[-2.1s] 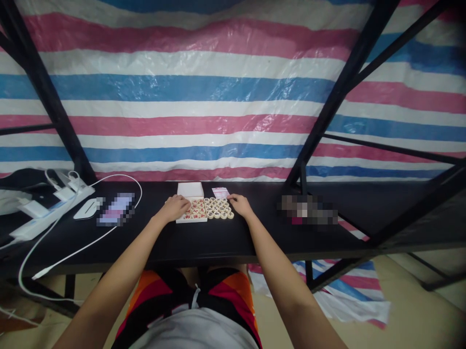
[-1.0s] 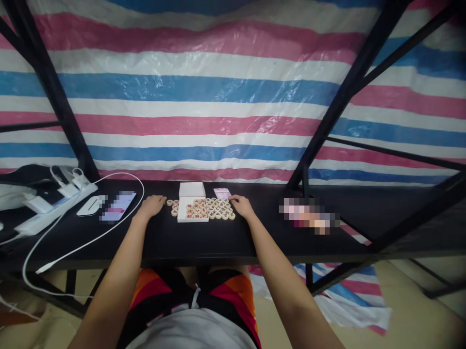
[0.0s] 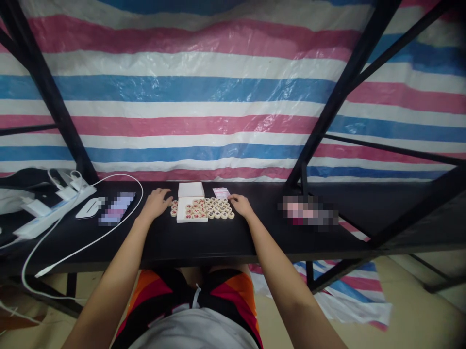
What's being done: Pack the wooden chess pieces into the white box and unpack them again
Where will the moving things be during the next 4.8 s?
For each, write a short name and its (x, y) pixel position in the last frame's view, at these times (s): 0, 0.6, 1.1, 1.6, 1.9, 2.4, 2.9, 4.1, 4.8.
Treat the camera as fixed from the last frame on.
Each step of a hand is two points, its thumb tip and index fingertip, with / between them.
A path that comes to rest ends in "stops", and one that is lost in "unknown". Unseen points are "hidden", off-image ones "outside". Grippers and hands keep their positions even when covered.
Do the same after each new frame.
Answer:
round wooden chess piece with red character: (189, 207) (189, 207) (155, 198) (156, 201) stops
round wooden chess piece with red character: (189, 210) (189, 210) (189, 210) (189, 210) (189, 210) (189, 210) (189, 211) (163, 208) (166, 208)
left hand: (172, 198)/(172, 191) (193, 210)/(194, 211) (157, 193)/(157, 200) (160, 194)/(159, 201) (161, 193)/(160, 201) (181, 201)/(181, 202) (193, 211)/(192, 216) (165, 208)/(168, 208) (166, 212)/(169, 212)

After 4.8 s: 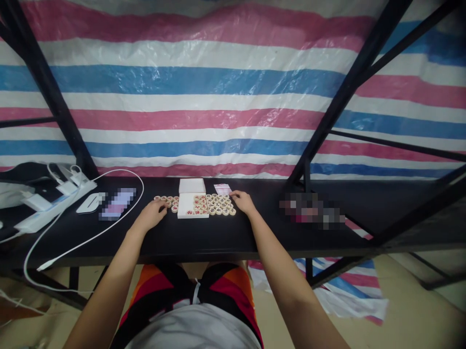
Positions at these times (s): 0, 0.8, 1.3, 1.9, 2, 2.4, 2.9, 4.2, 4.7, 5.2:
round wooden chess piece with red character: (189, 212) (188, 213) (188, 213) (185, 213) (184, 213) (180, 209) (163, 204) (165, 208) stops
left hand: (167, 208)/(170, 208) (189, 215)/(194, 210) (190, 217)/(193, 213) (189, 217)/(191, 217) (188, 217)/(190, 217) (183, 209)/(186, 209) (165, 204)/(166, 206) (166, 212)/(163, 215) (167, 207)/(166, 204) (177, 206)/(179, 204)

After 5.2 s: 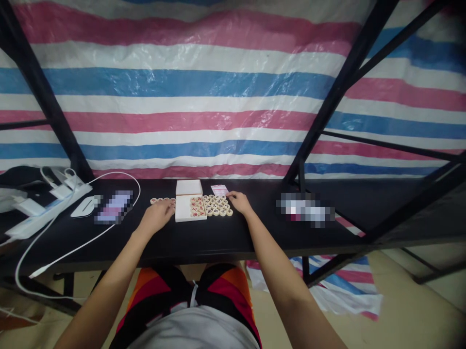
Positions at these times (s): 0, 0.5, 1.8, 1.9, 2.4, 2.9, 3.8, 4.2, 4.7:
left hand: (174, 208)/(175, 206) (197, 211)/(196, 212) (198, 214)/(196, 211) (199, 215)/(196, 212) (197, 213)/(195, 212) (201, 220)/(197, 219) (200, 220)/(199, 218) (200, 215)/(197, 217) (198, 213)/(195, 219)

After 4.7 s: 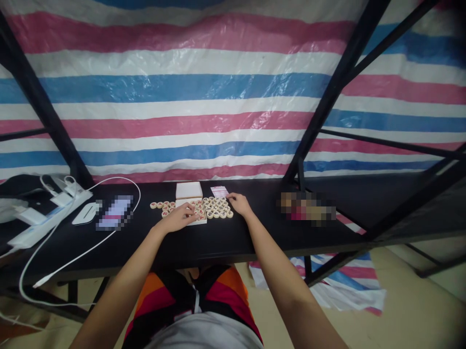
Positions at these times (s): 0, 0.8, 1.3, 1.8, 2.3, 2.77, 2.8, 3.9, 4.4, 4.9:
round wooden chess piece with red character: (193, 214) (170, 203) (157, 210) stops
round wooden chess piece with red character: hidden (194, 212) (194, 212) (194, 212) (194, 211) (194, 212) (194, 212) (149, 210) stops
left hand: (198, 217)/(195, 222) (174, 202)/(175, 203) (161, 210)/(159, 214) (165, 208)/(167, 207) (194, 213)/(196, 214) (196, 215)/(193, 216) (196, 215)/(194, 217) (152, 211)/(150, 212) stops

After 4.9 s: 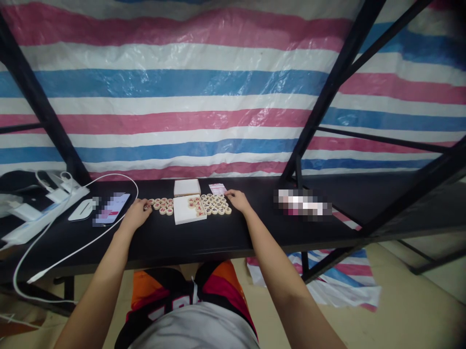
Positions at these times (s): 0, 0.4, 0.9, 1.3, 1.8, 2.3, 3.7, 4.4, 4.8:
round wooden chess piece with red character: (192, 205) (192, 205) (192, 205) (192, 205) (192, 205) (192, 205) (192, 205) (191, 204) (150, 210)
left hand: (150, 208)/(151, 207) (150, 208)/(151, 205) (149, 209)/(151, 205) (149, 206)/(150, 203) (150, 207)/(151, 203) (159, 209)/(161, 207) (188, 213)/(190, 213) (190, 208)/(192, 209) (151, 214)/(151, 213)

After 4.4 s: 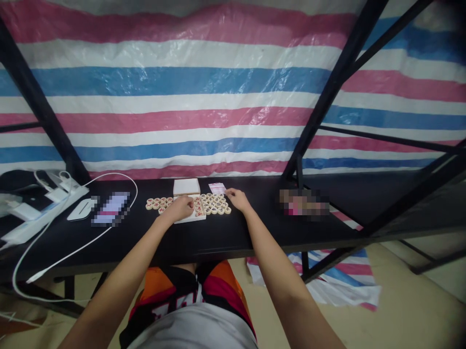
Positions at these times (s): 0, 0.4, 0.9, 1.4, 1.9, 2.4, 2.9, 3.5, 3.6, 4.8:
round wooden chess piece with red character: (191, 204) (150, 209) (153, 211) stops
round wooden chess piece with red character: (191, 199) (191, 199) (191, 199) (191, 199) (191, 198) (192, 197) (143, 212) (146, 211) stops
left hand: (189, 207)/(191, 209) (151, 213)/(151, 213) (154, 213)/(156, 213) (156, 211)/(158, 210) (190, 204)/(193, 202) (191, 201)/(193, 202) (146, 212)/(147, 211) (147, 212)/(149, 209) (154, 209)/(156, 205) (197, 197)/(197, 195)

